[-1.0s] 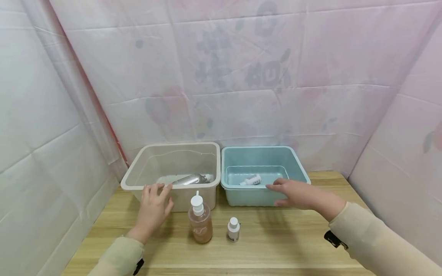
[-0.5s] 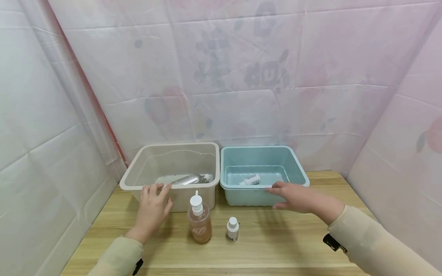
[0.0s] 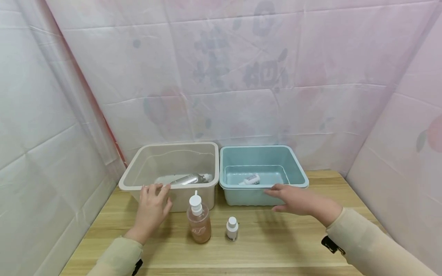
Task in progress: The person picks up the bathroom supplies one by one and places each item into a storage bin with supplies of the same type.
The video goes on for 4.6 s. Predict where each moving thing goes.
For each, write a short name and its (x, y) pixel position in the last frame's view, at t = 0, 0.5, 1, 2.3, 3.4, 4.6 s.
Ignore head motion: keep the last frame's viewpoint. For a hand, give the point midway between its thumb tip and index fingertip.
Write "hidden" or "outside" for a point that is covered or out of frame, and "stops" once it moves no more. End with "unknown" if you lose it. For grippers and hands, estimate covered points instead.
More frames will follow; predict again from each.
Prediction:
right hand: (273, 204) (273, 206) (272, 211) (268, 222) (269, 229) (264, 231)

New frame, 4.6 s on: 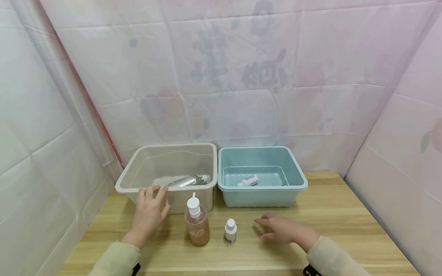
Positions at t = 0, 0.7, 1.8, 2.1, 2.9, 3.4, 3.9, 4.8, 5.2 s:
small white capped bottle: (231, 231) (231, 231) (231, 231) (231, 231) (231, 231) (228, 232) (228, 231) (235, 231) (240, 228)
right hand: (263, 233) (254, 231) (245, 231) (243, 231) (237, 233) (230, 237) (229, 237) (237, 236) (243, 232)

